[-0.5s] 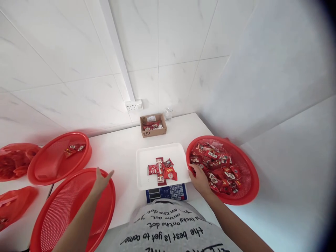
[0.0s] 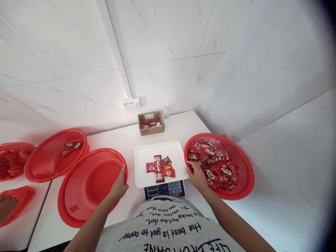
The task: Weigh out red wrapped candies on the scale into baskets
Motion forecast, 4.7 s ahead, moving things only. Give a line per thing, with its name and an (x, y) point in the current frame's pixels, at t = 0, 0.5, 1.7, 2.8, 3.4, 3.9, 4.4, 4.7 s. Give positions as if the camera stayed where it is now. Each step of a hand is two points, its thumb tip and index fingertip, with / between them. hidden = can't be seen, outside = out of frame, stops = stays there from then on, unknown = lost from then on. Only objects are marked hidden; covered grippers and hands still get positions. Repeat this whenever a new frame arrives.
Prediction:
red plastic basket: (93, 185) (107, 164) stops
red and white wrapped candy: (151, 167) (151, 167) (123, 163) (122, 161) (118, 160) stops
bunch of dark red wrapped candies: (159, 168) (159, 168) (159, 168) (159, 168) (159, 159) (162, 166) (164, 163) (147, 156)
orange-red wrapped candy: (169, 172) (169, 172) (169, 172) (169, 172) (169, 162) (168, 161) (166, 150) (166, 150)
left hand: (126, 185)/(123, 165) (127, 181)/(131, 168) (128, 162)/(124, 163) (125, 160)/(118, 155) (170, 172)/(171, 161) (163, 177)/(169, 159) (165, 168)/(167, 161) (148, 159)/(149, 153)

